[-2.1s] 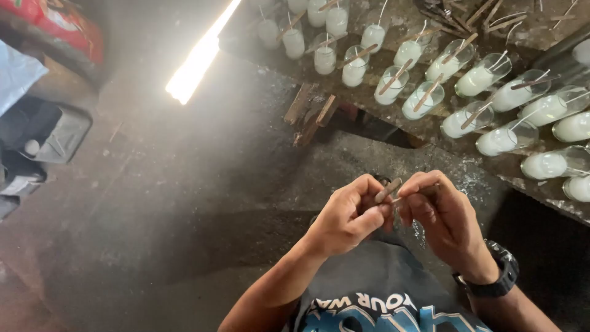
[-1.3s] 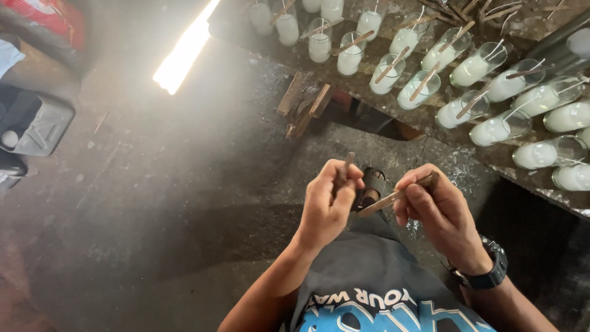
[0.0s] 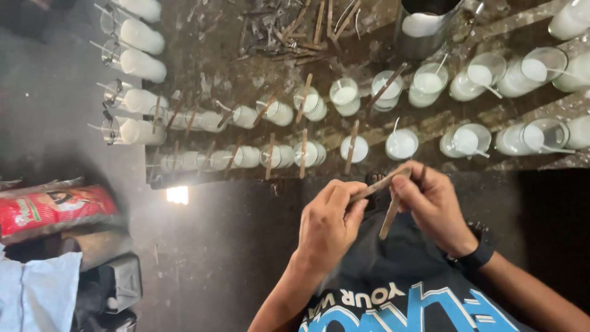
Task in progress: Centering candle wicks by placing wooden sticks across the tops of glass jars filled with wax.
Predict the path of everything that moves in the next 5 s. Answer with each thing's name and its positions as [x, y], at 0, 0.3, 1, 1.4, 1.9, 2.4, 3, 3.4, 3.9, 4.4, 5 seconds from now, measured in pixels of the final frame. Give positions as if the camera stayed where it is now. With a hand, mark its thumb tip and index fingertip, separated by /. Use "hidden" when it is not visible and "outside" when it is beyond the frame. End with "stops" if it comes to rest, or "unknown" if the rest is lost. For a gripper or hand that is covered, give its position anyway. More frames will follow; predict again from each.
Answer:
flat wooden stick: [378, 185] [403, 146] [360, 138] [319, 97] [319, 75] [321, 77] [330, 83] [328, 83] [326, 84] stops
small bunch of wooden sticks: [392, 210] [420, 173] [369, 163] [369, 127] [334, 96] [336, 89] [341, 93] [338, 93] stops
left hand: [365, 199]/[362, 191] [386, 161]/[382, 151] [343, 154]/[341, 146] [309, 111]/[308, 107] [312, 88]/[314, 83] [313, 92]/[314, 82] [319, 98]/[318, 91] stops
right hand: [396, 177]/[392, 192] [420, 136]/[419, 153] [379, 128]/[370, 144] [367, 101]/[355, 121] [330, 100]/[336, 91] [333, 94]/[339, 93] [336, 98]/[342, 96] [334, 95]/[342, 101] stops

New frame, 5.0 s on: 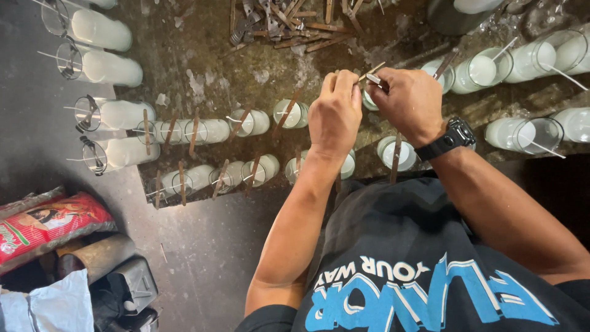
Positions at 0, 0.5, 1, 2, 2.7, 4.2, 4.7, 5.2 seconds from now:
small bunch of wooden sticks: [376, 81] [376, 79] [375, 80] [377, 82] [388, 90] [399, 85] [398, 100] [396, 100]
left hand: [355, 89]/[354, 82] [356, 90]/[355, 85] [358, 97]/[357, 92] [365, 107]/[363, 93] [372, 114]/[368, 100] [373, 89]/[371, 78] [373, 97]/[372, 93] [365, 103]/[369, 96]
right hand: [371, 86]/[381, 91] [369, 84]/[381, 90] [368, 85]/[385, 90] [374, 83]/[388, 96] [378, 95]/[390, 102] [387, 103]/[399, 111] [389, 108]/[407, 117] [387, 110]/[400, 117]

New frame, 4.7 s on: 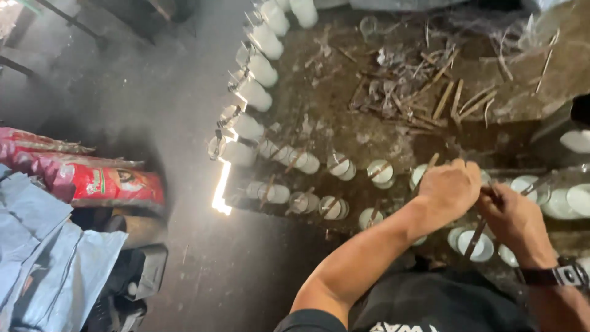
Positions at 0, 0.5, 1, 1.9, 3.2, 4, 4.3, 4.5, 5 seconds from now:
small bunch of wooden sticks: [491, 193] [488, 193] [485, 187] [479, 186] [478, 186] [477, 185] [479, 183] [480, 181] [481, 179]
left hand: [467, 182]/[466, 179] [459, 184]/[463, 180] [462, 184]/[462, 179] [456, 183]/[457, 178] [455, 182]/[456, 180] [457, 180]/[458, 180] [464, 178]/[459, 182] [460, 178]/[459, 185] [456, 177]/[458, 179]
right hand: [480, 197]/[496, 211] [478, 198]/[488, 209] [474, 190]/[483, 192] [471, 192]/[486, 196] [469, 191]/[474, 192] [471, 187]/[482, 202] [469, 188]/[477, 186] [471, 187]/[475, 189] [472, 187]/[488, 196]

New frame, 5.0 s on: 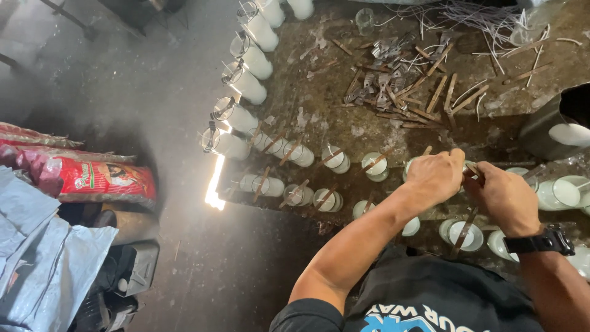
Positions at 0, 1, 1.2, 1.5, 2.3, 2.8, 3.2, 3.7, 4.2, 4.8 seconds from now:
small bunch of wooden sticks: [474, 171] [476, 175] [475, 176] [475, 176] [475, 164] [477, 159] [480, 154] [487, 149] stops
left hand: [450, 169]/[451, 170] [451, 171]/[453, 170] [455, 169]/[452, 173] [457, 173]/[454, 175] [467, 166]/[466, 163] [469, 163]/[465, 162] [469, 165]/[464, 157] [461, 170]/[465, 160] [466, 164]/[465, 163] [466, 170]/[468, 155]
right hand: [465, 179]/[480, 187] [464, 176]/[476, 194] [465, 176]/[470, 185] [468, 175]/[475, 191] [470, 170]/[476, 166] [475, 166]/[484, 165] [473, 155]/[485, 171] [478, 154]/[489, 161] stops

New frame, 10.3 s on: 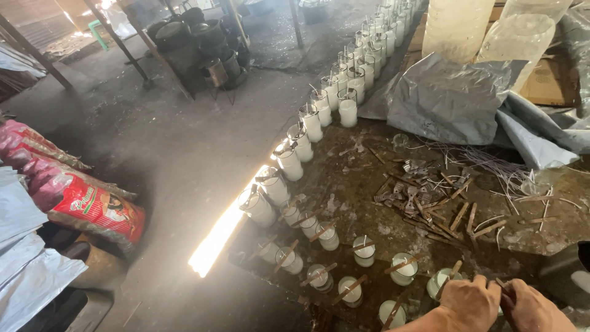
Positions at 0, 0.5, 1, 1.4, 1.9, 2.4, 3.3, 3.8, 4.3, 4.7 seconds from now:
flat wooden stick: hidden hidden hidden hidden hidden hidden [486, 284] [498, 285] [500, 292] [504, 292]
small bunch of wooden sticks: [505, 289] [503, 290] hidden hidden hidden hidden [491, 296] [505, 296] [508, 304] [509, 303]
left hand: [493, 299]/[489, 294] [491, 299]/[487, 292] [489, 288]/[478, 289] [479, 288]/[473, 287] [483, 281]/[478, 284] [474, 283]/[473, 275] [486, 278]/[485, 282] [493, 279]/[489, 280] [496, 286]/[484, 284] [500, 286]/[491, 287]
right hand: [500, 293]/[510, 302] [498, 288]/[509, 302] [488, 276]/[497, 286] [486, 279]/[497, 290] [494, 285]/[502, 290] [497, 286]/[504, 289] [493, 300]/[494, 307] [508, 303]/[506, 312] [513, 309]/[507, 315] [516, 310]/[515, 318]

